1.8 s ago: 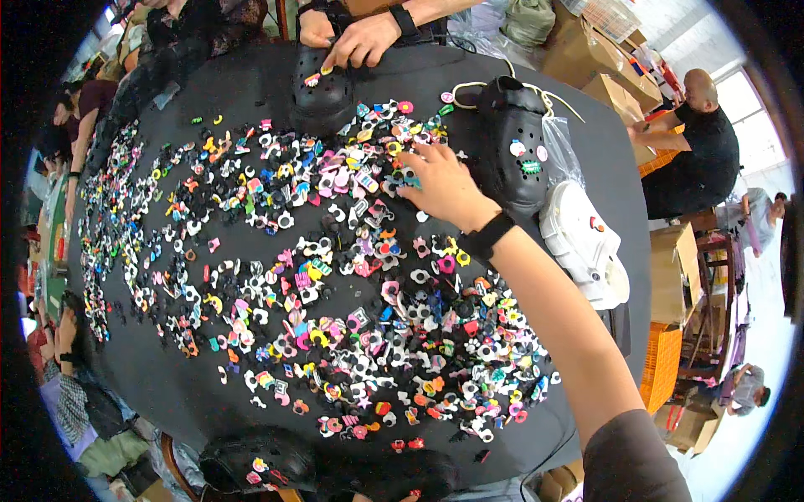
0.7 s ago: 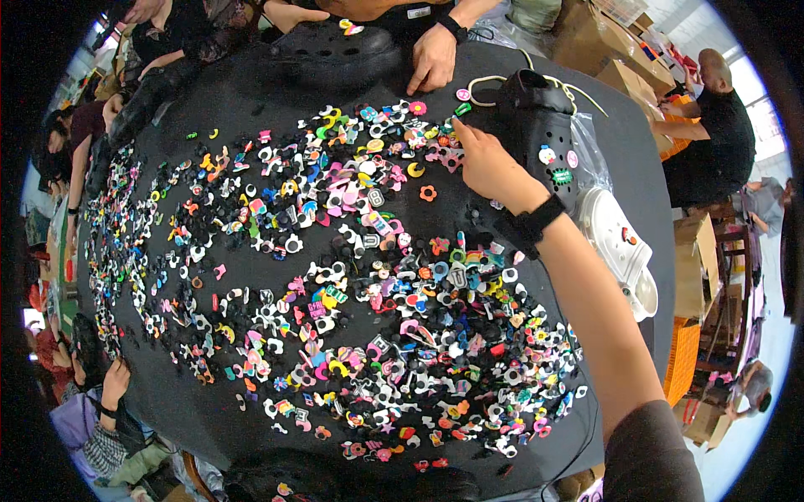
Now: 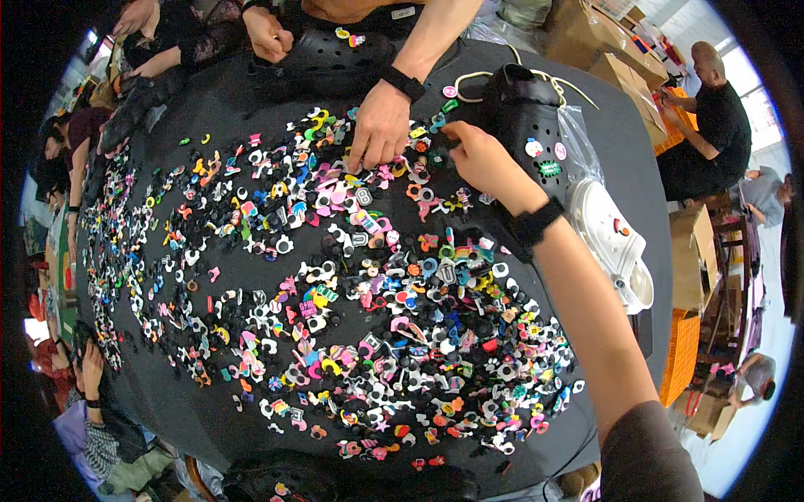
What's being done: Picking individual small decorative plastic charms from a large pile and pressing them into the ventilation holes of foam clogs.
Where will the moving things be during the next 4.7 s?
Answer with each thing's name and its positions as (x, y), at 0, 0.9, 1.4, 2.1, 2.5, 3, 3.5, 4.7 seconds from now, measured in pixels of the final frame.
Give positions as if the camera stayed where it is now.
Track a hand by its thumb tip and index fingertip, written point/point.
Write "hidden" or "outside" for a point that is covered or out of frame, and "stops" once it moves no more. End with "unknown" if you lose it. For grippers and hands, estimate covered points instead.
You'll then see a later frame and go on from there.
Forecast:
pile of colorful plastic charms: (371, 286) (360, 293) (348, 297) (329, 300) (323, 301) (317, 298) (304, 295) (313, 295)
left hand: outside/(429, 501) outside/(424, 486) outside/(423, 490) outside/(429, 492) outside/(424, 484) outside/(435, 495) stops
right hand: (455, 148)/(443, 128) (471, 238)/(458, 226) (342, 245)/(331, 223) (345, 193)/(325, 172) (389, 228)/(375, 232) (311, 241)/(269, 236) (278, 176)/(258, 164) (305, 230)/(294, 218)

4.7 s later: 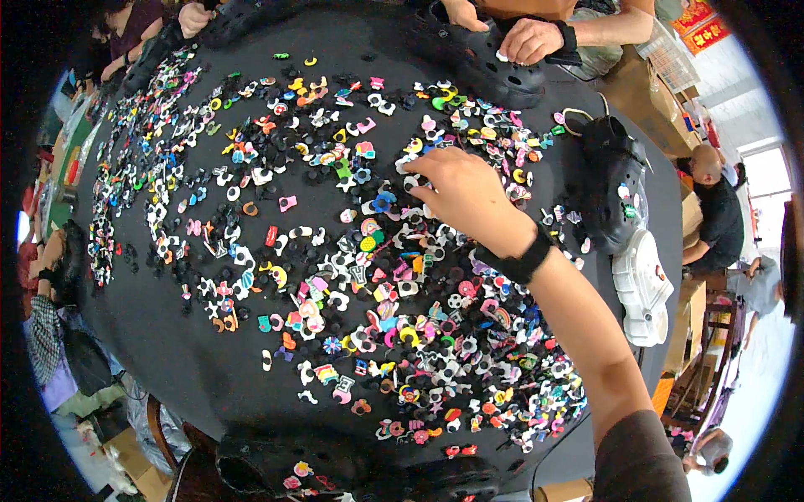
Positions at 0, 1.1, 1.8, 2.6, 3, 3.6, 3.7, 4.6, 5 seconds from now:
pile of colorful plastic charms: (408, 257) (416, 263) (418, 267) (362, 263) (366, 265) (351, 257) (315, 257) (306, 258) (348, 250)
left hand: (470, 501)/(465, 484) (473, 501)/(469, 476) (472, 501)/(458, 473) outside/(478, 488) outside/(474, 490) (475, 498)/(470, 495) (475, 498)/(466, 497) stops
right hand: (424, 189)/(415, 172) (465, 201)/(457, 182) (468, 198)/(445, 190) (354, 325)/(316, 306) (401, 245)/(371, 214) (378, 268)/(366, 261) (328, 300)/(307, 286) (301, 315)/(279, 306) (291, 195)/(273, 164)

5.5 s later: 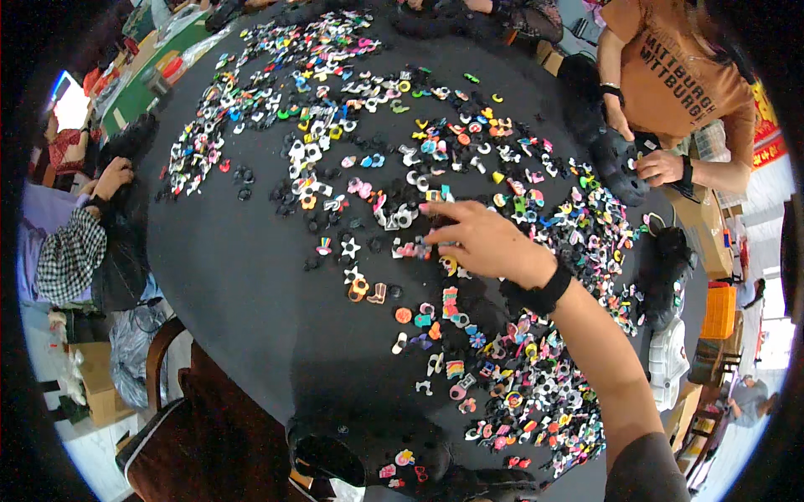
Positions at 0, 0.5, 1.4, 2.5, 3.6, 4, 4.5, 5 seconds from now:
pile of colorful plastic charms: (528, 220) (472, 243) (462, 238) (480, 239) stops
left hand: outside/(530, 488) outside/(516, 498) outside/(516, 494) outside/(508, 501) (512, 494)/(495, 493) (515, 491)/(495, 486) outside/(408, 501) (49, 333)/(66, 318)
right hand: (443, 248)/(433, 242) (438, 159)/(441, 133) (440, 144)/(438, 124) (530, 499)/(523, 482) (515, 480)/(521, 472) (518, 480)/(525, 475) (507, 495)/(514, 487) (514, 494)/(520, 488)

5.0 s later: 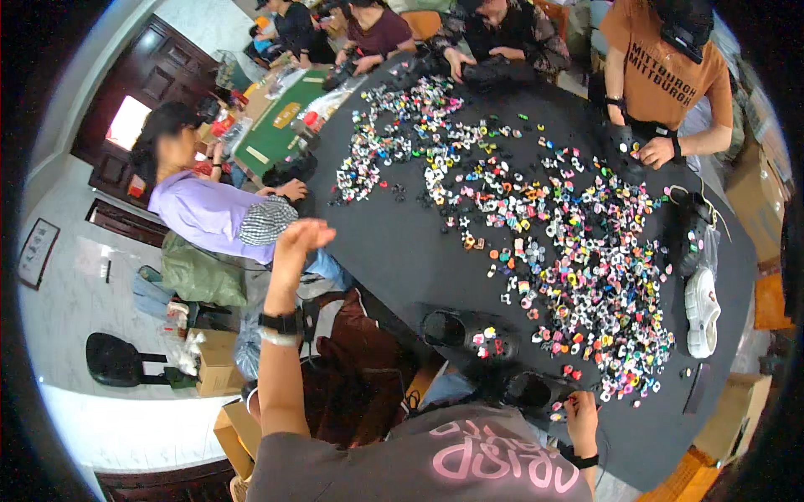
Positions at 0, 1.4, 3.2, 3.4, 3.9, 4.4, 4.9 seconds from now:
pile of colorful plastic charms: (553, 232) (533, 235) (550, 251) (550, 248) (555, 253) (546, 249) (546, 245)
left hand: (314, 225)/(322, 225) (444, 206)/(450, 206) (508, 219)/(517, 221) (505, 194)/(512, 179) (514, 205)/(522, 193) (498, 172)/(502, 156) (492, 192)/(502, 189)
right hand: (568, 405)/(573, 399) (575, 430)/(579, 427) (574, 440)/(578, 438) (573, 438)/(576, 437) (572, 434)/(574, 435) stops

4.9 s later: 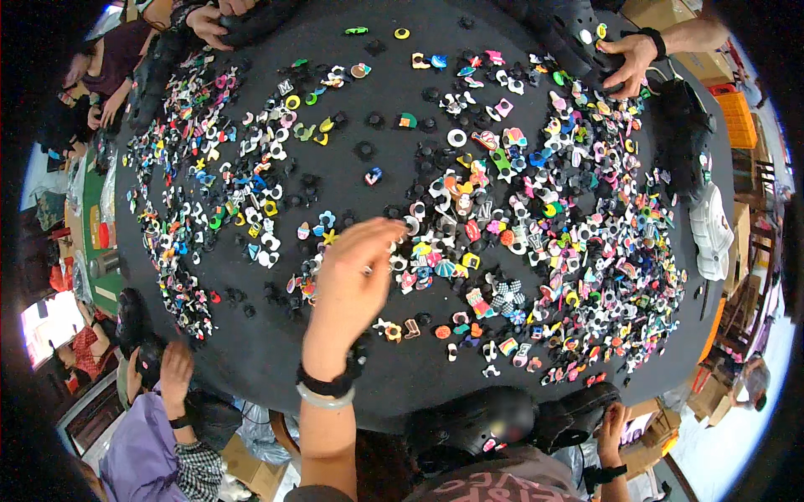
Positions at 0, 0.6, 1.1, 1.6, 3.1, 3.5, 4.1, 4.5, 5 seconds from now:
red plastic charm: (215, 297) (215, 297) (215, 297) (215, 297) (215, 297) (215, 297) (215, 297) (218, 320) (226, 356)
pile of colorful plastic charms: (490, 223) (423, 227) (392, 235) (405, 236) (393, 258) (383, 259) (374, 258) stops
left hand: (381, 248)/(398, 229) (267, 229)/(258, 198) (267, 282)/(274, 276) (275, 174)/(273, 141) (233, 291)/(223, 266) (326, 310)/(321, 275) (229, 305)/(221, 302) (224, 284)/(215, 288) (212, 374)/(214, 365)
right hand: (608, 413)/(610, 411) (607, 415)/(612, 399) (610, 416)/(614, 398) (611, 414)/(617, 393) (612, 409)/(615, 392) (614, 404)/(618, 386) (615, 395)/(622, 380) stops

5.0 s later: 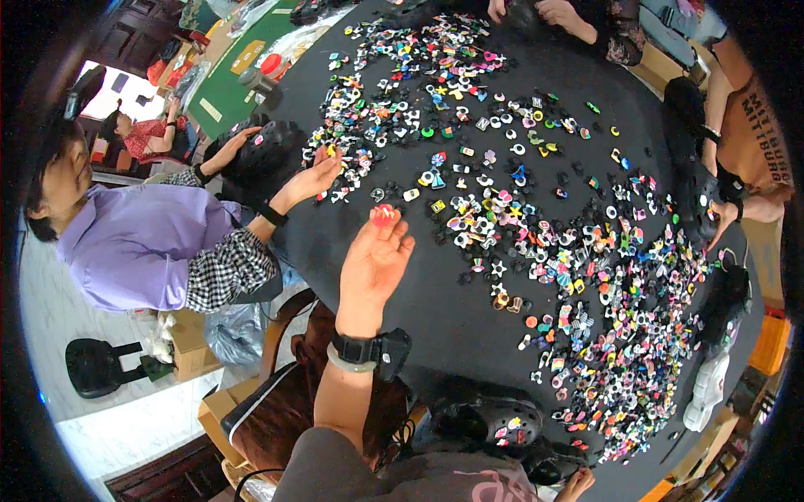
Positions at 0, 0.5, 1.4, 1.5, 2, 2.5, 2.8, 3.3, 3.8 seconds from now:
red plastic charm: (384, 216) (343, 290) (369, 446) (376, 460) (407, 490) outside outside (529, 500) (539, 501)
left hand: (370, 216)/(378, 212) (337, 284)/(349, 286) (372, 427)/(385, 450) (376, 440)/(389, 462) (403, 473)/(417, 490) outside outside (522, 498)/(529, 491) (530, 497)/(539, 490)
right hand: (574, 474)/(582, 470) (582, 466)/(587, 461) (584, 461)/(588, 456) (584, 462)/(588, 457) (584, 461)/(586, 456) (595, 470)/(593, 465) (593, 476)/(597, 467) (576, 485)/(582, 475) (596, 482)/(596, 476)

